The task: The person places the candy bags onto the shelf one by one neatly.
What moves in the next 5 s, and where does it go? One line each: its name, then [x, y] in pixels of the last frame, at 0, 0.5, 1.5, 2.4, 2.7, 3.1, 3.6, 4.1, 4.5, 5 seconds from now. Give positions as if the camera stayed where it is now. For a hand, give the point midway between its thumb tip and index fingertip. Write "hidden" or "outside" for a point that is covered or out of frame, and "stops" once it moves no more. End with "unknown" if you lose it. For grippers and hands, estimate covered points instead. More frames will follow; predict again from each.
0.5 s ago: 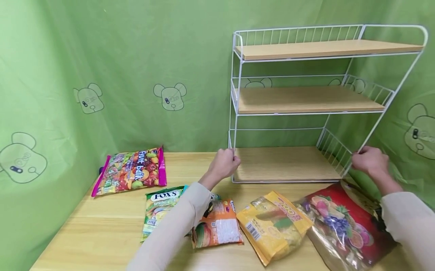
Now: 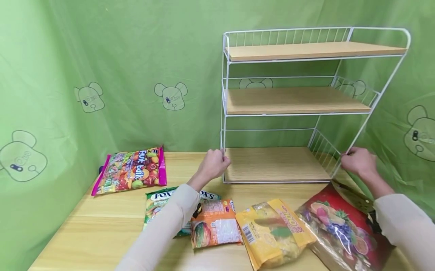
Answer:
white wire shelf with three wooden tiers: [294, 105] [279, 105] [243, 105] [233, 105] stops
left hand: [236, 162] [225, 162] [196, 152] [186, 152] [186, 153] [186, 149] [186, 146] [184, 148] [187, 147] [188, 147]
right hand: [351, 156] [338, 155] [305, 156] [296, 156] stops

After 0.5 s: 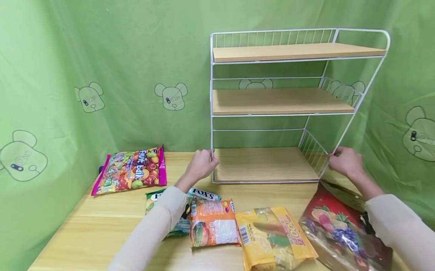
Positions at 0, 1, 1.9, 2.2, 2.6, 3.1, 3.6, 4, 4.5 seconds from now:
white wire shelf with three wooden tiers: [279, 105] [243, 106] [233, 105] stops
left hand: [225, 162] [196, 152] [186, 152] [186, 153] [186, 149] [186, 146] [184, 149] [187, 147] [188, 147]
right hand: [338, 156] [304, 156] [295, 156] stops

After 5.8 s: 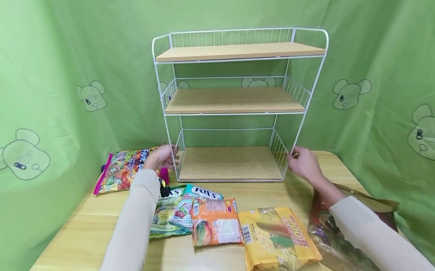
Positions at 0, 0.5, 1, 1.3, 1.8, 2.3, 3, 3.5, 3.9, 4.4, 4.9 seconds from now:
yellow mango candy bag: [277, 239] [277, 239] [277, 239] [277, 239] [277, 238] [272, 229] [267, 216] [268, 214] [268, 213] [266, 211] [265, 206]
right hand: [297, 156] [296, 160] [287, 179] [279, 199] [281, 214] [277, 205] [264, 190] [271, 182] [281, 200] [279, 202] [271, 192]

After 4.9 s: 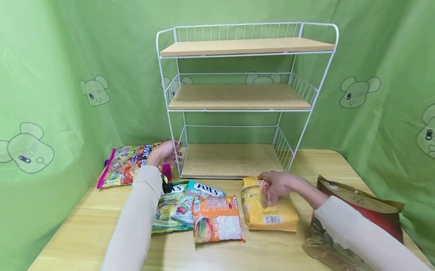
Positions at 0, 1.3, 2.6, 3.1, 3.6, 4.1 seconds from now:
yellow mango candy bag: [268, 204] [268, 203] [265, 200] [264, 199] [262, 197] [263, 194]
right hand: [274, 191] [286, 196] [284, 190] [284, 187] [281, 182] [282, 177]

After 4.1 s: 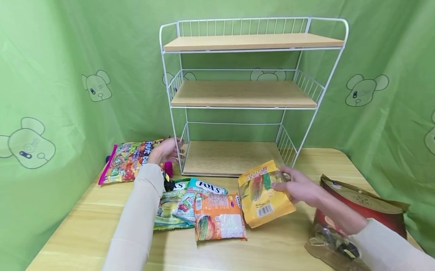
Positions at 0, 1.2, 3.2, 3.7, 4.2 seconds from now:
yellow mango candy bag: [266, 193] [267, 146] hidden hidden [268, 29]
right hand: [285, 177] [287, 124] unknown

